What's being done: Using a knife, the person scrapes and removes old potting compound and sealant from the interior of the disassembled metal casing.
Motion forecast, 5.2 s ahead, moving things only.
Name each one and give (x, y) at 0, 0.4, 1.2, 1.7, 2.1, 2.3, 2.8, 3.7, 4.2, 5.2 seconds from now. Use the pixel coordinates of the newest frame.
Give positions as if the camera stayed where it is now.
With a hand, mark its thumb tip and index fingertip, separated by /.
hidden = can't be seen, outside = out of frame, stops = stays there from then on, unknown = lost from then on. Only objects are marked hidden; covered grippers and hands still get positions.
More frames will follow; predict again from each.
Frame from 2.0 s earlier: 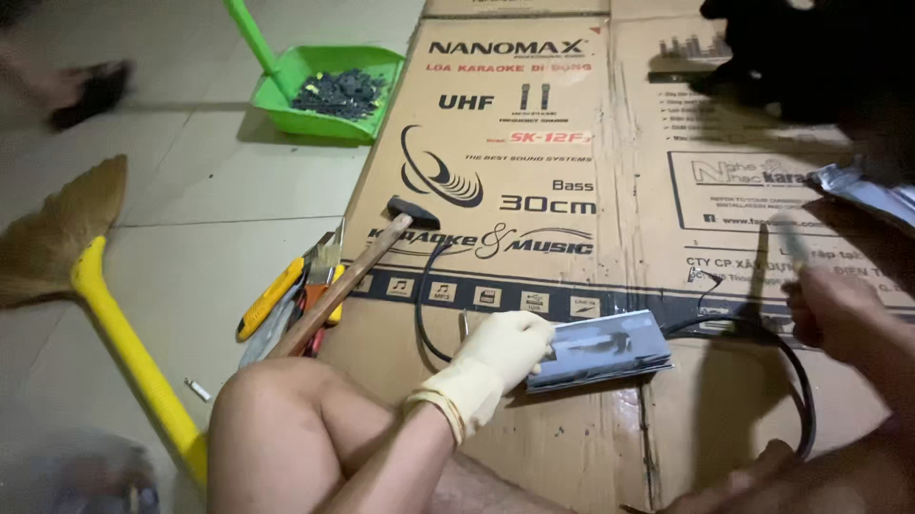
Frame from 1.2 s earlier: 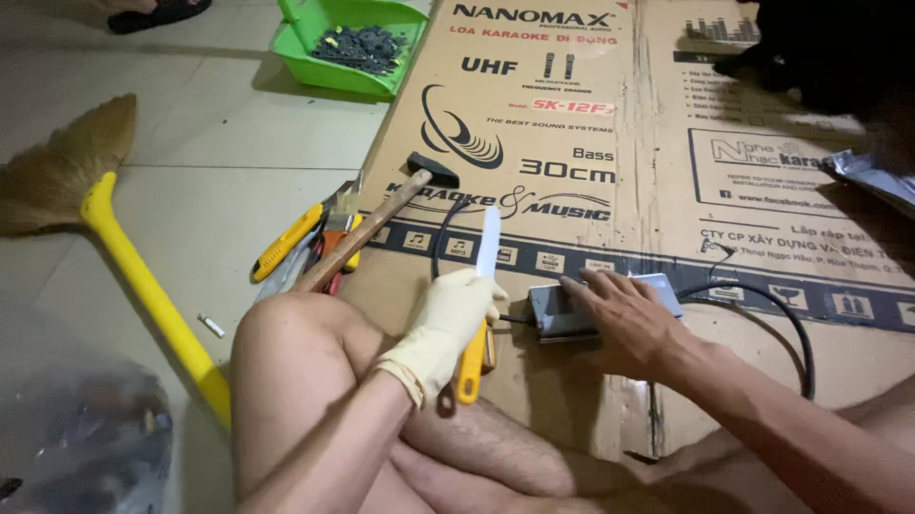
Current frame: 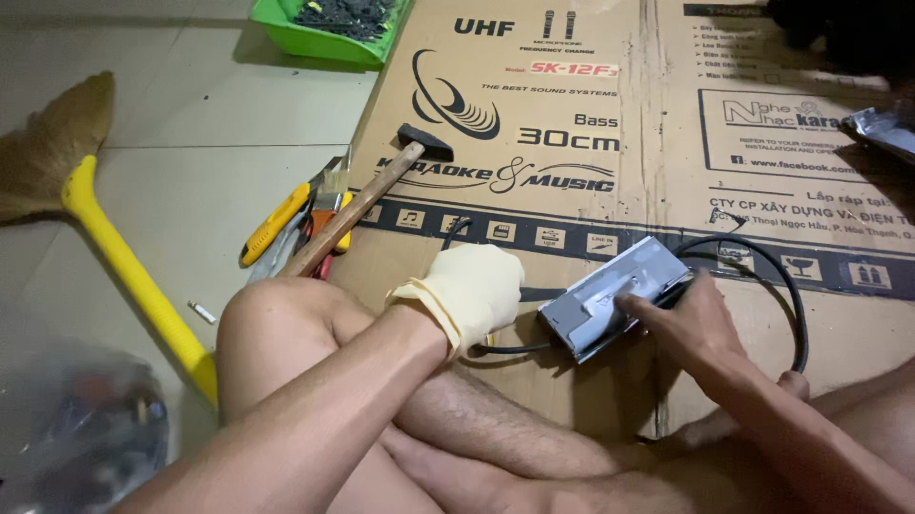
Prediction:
gray metal power supply casing with black cables: (615, 297) (613, 299) (613, 286) (612, 298) (609, 297) (611, 296) (614, 290) (583, 258) (580, 255) (615, 265)
yellow-handled knife: (491, 242) (502, 225) (520, 278) stops
flat screwdriver with amber handle: (487, 315) (487, 315) (495, 281) (552, 288) (579, 332) (588, 332) (606, 325) (546, 318) hidden hidden
left hand: (505, 298)/(503, 300) (496, 242)/(489, 230) (507, 300)/(502, 303) (548, 299)/(560, 295) (565, 342)/(567, 356) (566, 348)/(570, 366) (594, 337)/(590, 349) (551, 338)/(549, 354) (519, 333)/(524, 348) (558, 305)/(557, 316)
right hand: (619, 308)/(690, 289) (612, 259)/(697, 293) (577, 279)/(648, 252) (589, 308)/(624, 269) (635, 279)/(662, 288) (628, 316)/(659, 327) (656, 305)/(653, 312) (589, 294)/(585, 303) (555, 279)/(565, 302) (619, 277)/(641, 285)

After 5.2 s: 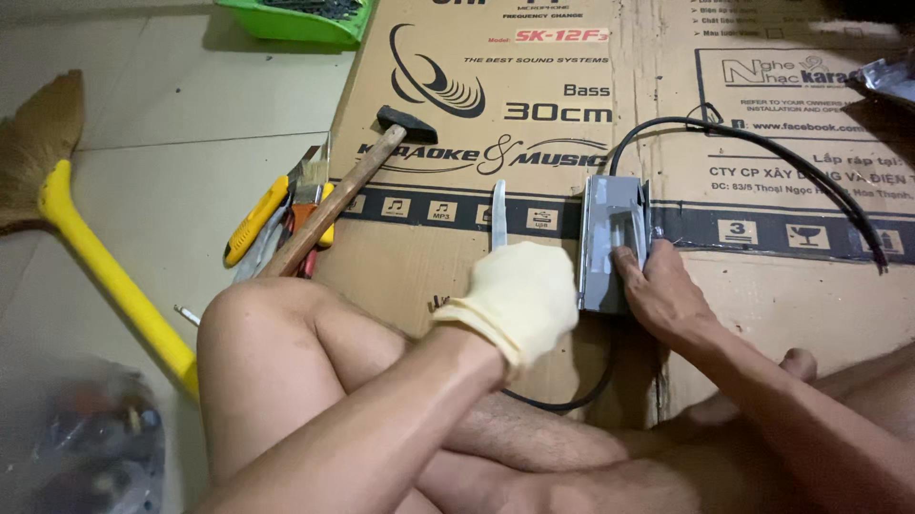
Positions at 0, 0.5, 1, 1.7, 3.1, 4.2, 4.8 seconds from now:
gray metal power supply casing with black cables: (613, 244) (619, 248) (610, 237) (610, 241) (594, 267) (632, 253) (613, 262)
flat screwdriver with amber handle: hidden (584, 291) (577, 304) (578, 310) hidden (535, 227) (589, 224)
left hand: (551, 292)/(551, 303) (571, 277)/(572, 278) (562, 317)/(567, 330) (560, 319)/(570, 333) (512, 336)/(521, 346) (516, 237)/(508, 270) (541, 220)/(549, 226)
right hand: (617, 257)/(641, 263) (623, 258)/(639, 269) (584, 279)/(652, 257) (589, 272)/(650, 255) (560, 246)/(613, 221) (615, 301)/(677, 210) (598, 306)/(643, 222)

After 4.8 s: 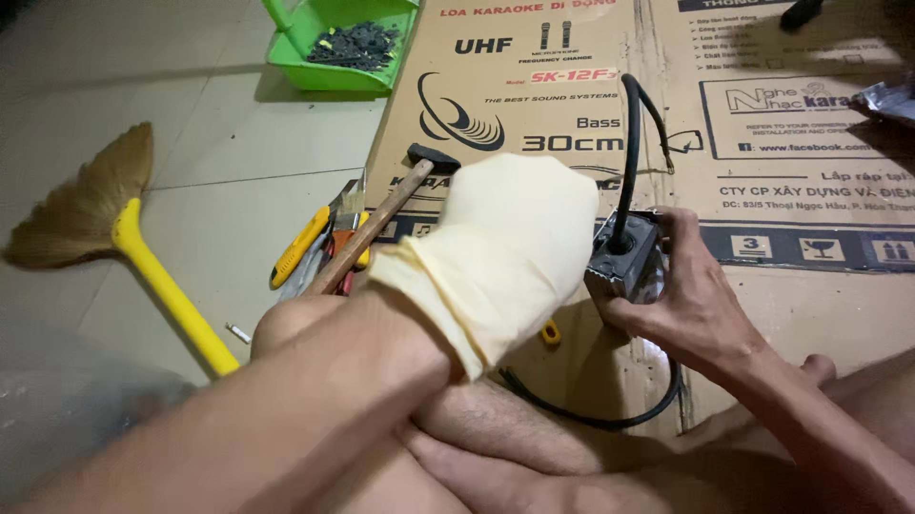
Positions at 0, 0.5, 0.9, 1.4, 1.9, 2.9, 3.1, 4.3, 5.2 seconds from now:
gray metal power supply casing with black cables: (625, 271) (631, 273) (635, 274) (663, 258) (650, 260) (646, 258) (646, 260) (630, 265) (638, 263)
flat screwdriver with amber handle: (598, 233) (609, 239) (591, 256) (625, 231) (637, 230) (633, 231) (632, 234) (603, 250) (614, 243)
left hand: (555, 231)/(563, 237) (574, 248)/(572, 235) (558, 254)/(545, 265) (602, 240)/(591, 263) (591, 226)/(587, 267) (621, 222)/(594, 240) (621, 220)/(594, 239) (592, 228)/(570, 248) (605, 207)/(586, 231)
right hand: (613, 312)/(649, 235) (615, 314)/(655, 230) (619, 312)/(664, 234) (646, 289)/(701, 219) (635, 297)/(684, 222) (623, 301)/(677, 219) (630, 299)/(678, 222) (612, 314)/(656, 230) (622, 312)/(664, 229)

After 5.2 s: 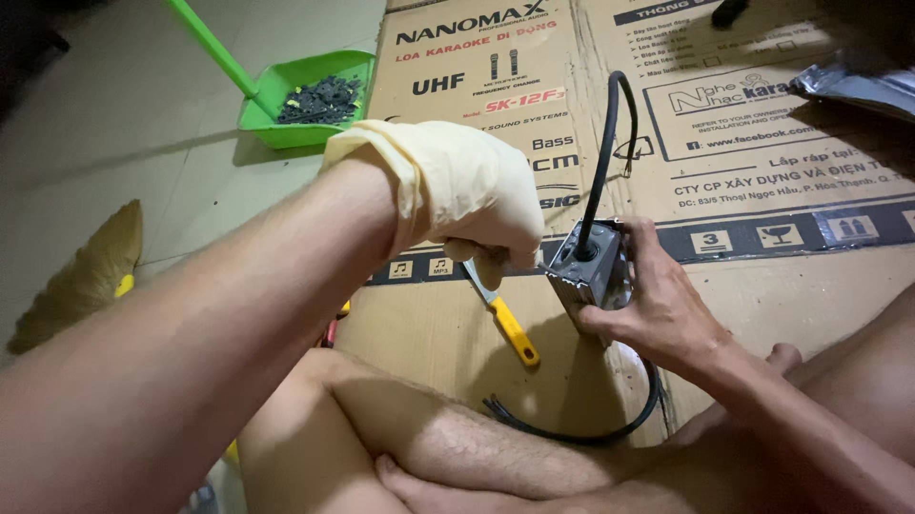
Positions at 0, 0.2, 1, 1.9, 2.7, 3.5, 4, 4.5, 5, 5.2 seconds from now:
gray metal power supply casing with black cables: (589, 274) (590, 277) (588, 273) (599, 272) (625, 268) (607, 265) (633, 249) (625, 256) (616, 263) (616, 264)
flat screwdriver with amber handle: (540, 267) hidden hidden hidden (566, 251) (561, 228) (559, 216) (555, 234) hidden hidden
left hand: (525, 236)/(514, 259) (543, 242)/(532, 264) (501, 299)/(518, 310) (521, 287)/(523, 280) (535, 272)/(527, 289) (534, 251)/(525, 253) (565, 233)/(580, 225) (532, 254)/(545, 276) (499, 254)/(512, 263) (506, 251)/(515, 262)
right hand: (580, 323)/(608, 238) (580, 327)/(607, 237) (583, 315)/(608, 230) (593, 317)/(616, 241) (613, 294)/(653, 241) (596, 293)/(633, 220) (628, 271)/(675, 221) (614, 292)/(658, 227) (601, 307)/(653, 222) (602, 305)/(642, 230)

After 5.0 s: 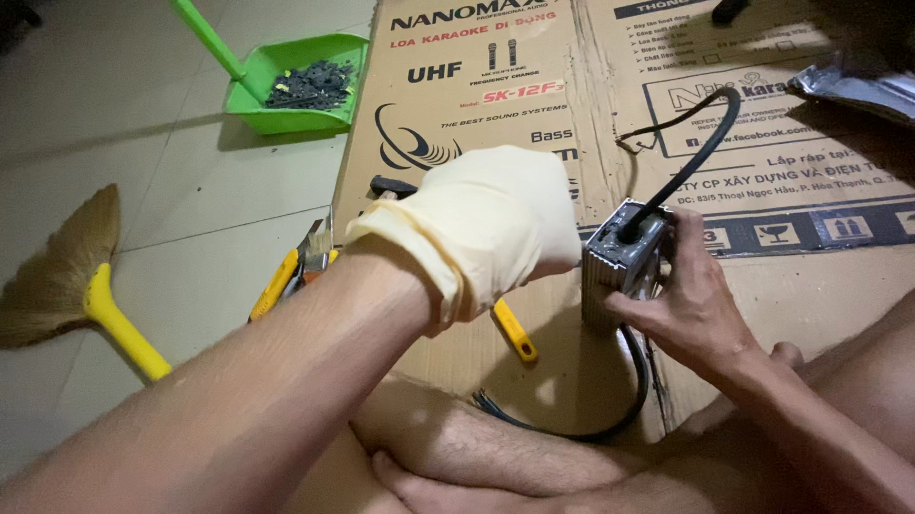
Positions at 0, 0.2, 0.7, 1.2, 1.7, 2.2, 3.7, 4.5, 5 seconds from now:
gray metal power supply casing with black cables: (623, 263) (625, 264) (626, 260) (622, 257) (587, 270) (574, 267) (510, 288) (539, 303) (542, 296)
flat screwdriver with amber handle: hidden hidden hidden (538, 282) (565, 366) stops
left hand: (518, 251)/(527, 260) (526, 248)/(532, 260) (546, 264)/(553, 284) (536, 289)/(534, 301) (545, 250)/(555, 273) (536, 241)/(535, 246) (471, 301)/(474, 297) (487, 322)/(472, 332) (501, 326)/(486, 335)
right hand: (608, 307)/(663, 221) (609, 305)/(651, 229) (614, 302)/(657, 227) (611, 296)/(660, 218) (585, 310)/(612, 222) (588, 278)/(596, 242) (520, 303)/(523, 272) (592, 313)/(587, 279) (610, 301)/(618, 264)

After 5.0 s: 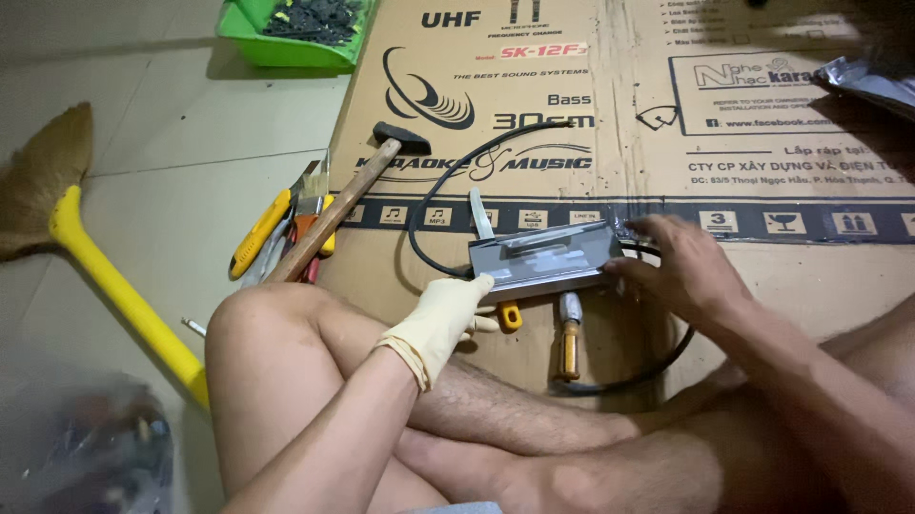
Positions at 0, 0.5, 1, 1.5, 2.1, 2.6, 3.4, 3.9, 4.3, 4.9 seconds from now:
gray metal power supply casing with black cables: (546, 261) (552, 270) (663, 162) (666, 194) (641, 196) (669, 199) (662, 251) (605, 216) (658, 222) (652, 231)
yellow-handled knife: (486, 231) (486, 231) (497, 255) (501, 258) (501, 258) (501, 258) (489, 256) (473, 268) (477, 264) (515, 210)
flat screwdriver with amber handle: (569, 331) (569, 331) (569, 331) (572, 305) (494, 290) (508, 307) (475, 321) stops
left hand: (501, 287)/(482, 297) (511, 294)/(508, 305) (519, 289)/(497, 288) (585, 322)/(551, 328) (483, 297)/(492, 311) (507, 306)/(493, 340) (464, 295)/(461, 300) (443, 302)/(439, 295) (466, 293)/(466, 281) (522, 203)/(488, 228)
right hand: (616, 272)/(627, 235) (604, 229)/(617, 260) (694, 142)/(710, 128) (680, 196)/(700, 160) (653, 219)/(663, 165) (753, 178)/(746, 214) (603, 325)/(577, 245) (594, 269)/(602, 192) (637, 237)/(689, 157) (637, 251)/(684, 174)

